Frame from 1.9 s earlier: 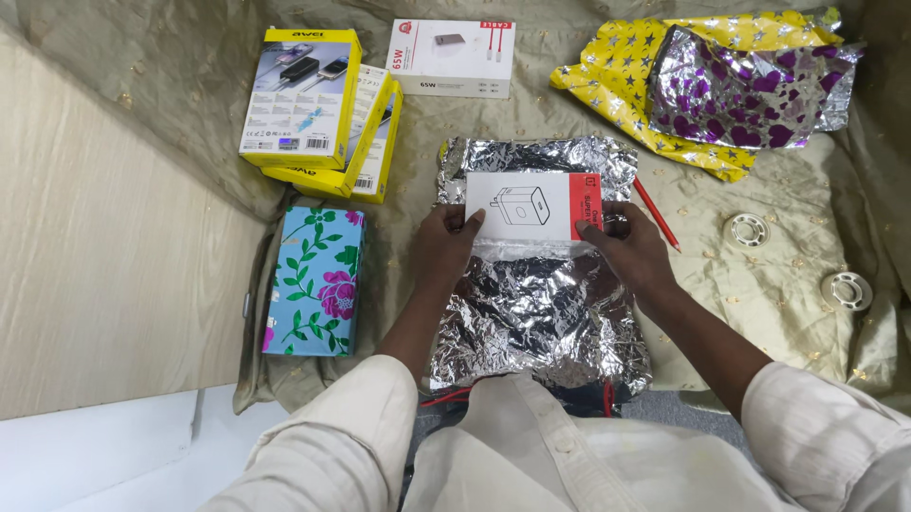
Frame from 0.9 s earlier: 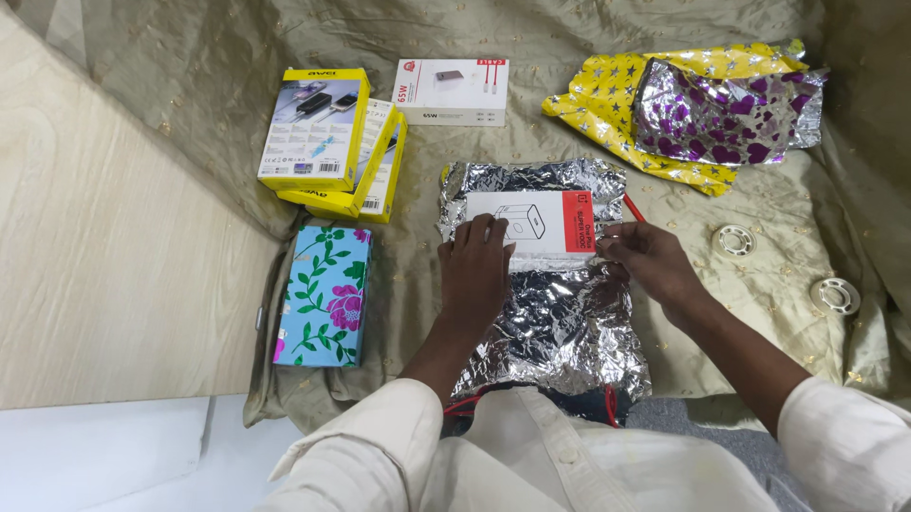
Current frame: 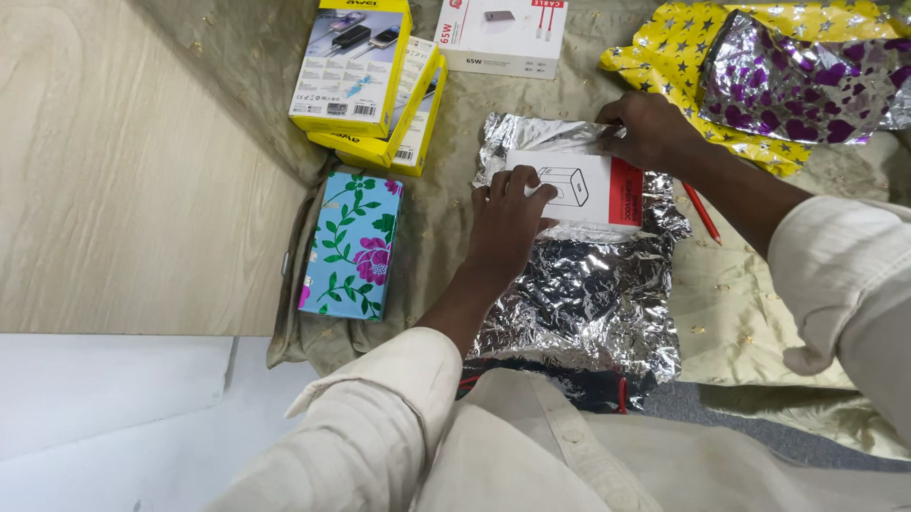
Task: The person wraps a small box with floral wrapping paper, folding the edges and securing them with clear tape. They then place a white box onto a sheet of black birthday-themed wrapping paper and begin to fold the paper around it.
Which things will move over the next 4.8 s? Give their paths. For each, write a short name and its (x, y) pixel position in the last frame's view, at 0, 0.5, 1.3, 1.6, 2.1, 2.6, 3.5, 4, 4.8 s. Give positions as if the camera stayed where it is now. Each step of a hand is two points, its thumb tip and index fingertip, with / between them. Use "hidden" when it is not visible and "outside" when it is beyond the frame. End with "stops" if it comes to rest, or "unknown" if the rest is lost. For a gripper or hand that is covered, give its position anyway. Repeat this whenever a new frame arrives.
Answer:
left hand: (551, 224)/(553, 192) (549, 225)/(551, 191) (528, 229)/(536, 161) (526, 224)/(522, 164) (527, 226)/(523, 169) (525, 224)/(521, 169) (534, 224)/(526, 171) (529, 232)/(527, 177) (543, 234)/(557, 170)
right hand: (599, 148)/(600, 128) (612, 202)/(588, 169) (592, 217)/(602, 163) (594, 237)/(629, 166) (597, 240)/(627, 175) stops

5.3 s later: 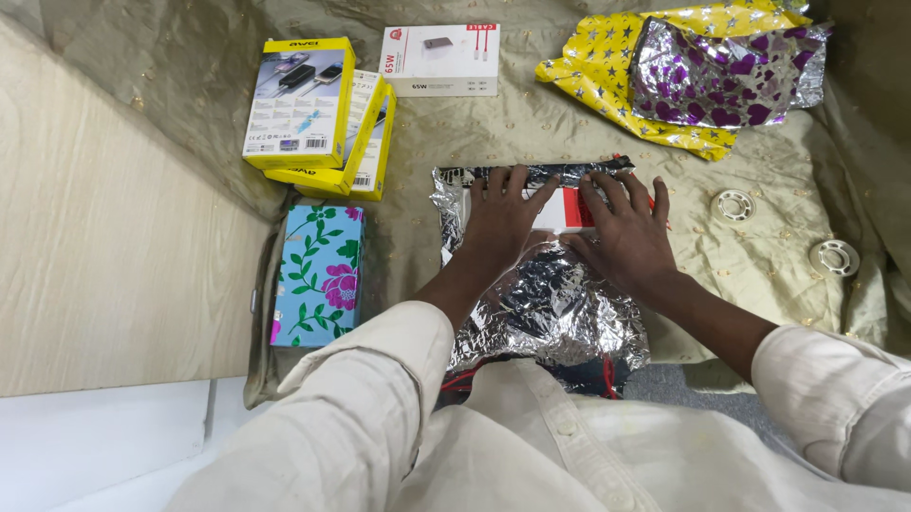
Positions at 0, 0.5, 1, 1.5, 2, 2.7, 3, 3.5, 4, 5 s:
clear tape roll with white core: (733, 206) (733, 206) (727, 199) (619, 166) (573, 160) (561, 166) (563, 167) (561, 169) hidden hidden
right hand: (564, 241)/(585, 177) (753, 199)/(757, 195) (740, 204)/(757, 202) (643, 163)/(645, 167) (583, 172)/(614, 156) (580, 172)/(606, 165) (582, 172)/(606, 167) (582, 173)/(605, 165) (572, 155)/(590, 153) (574, 148)/(585, 154)

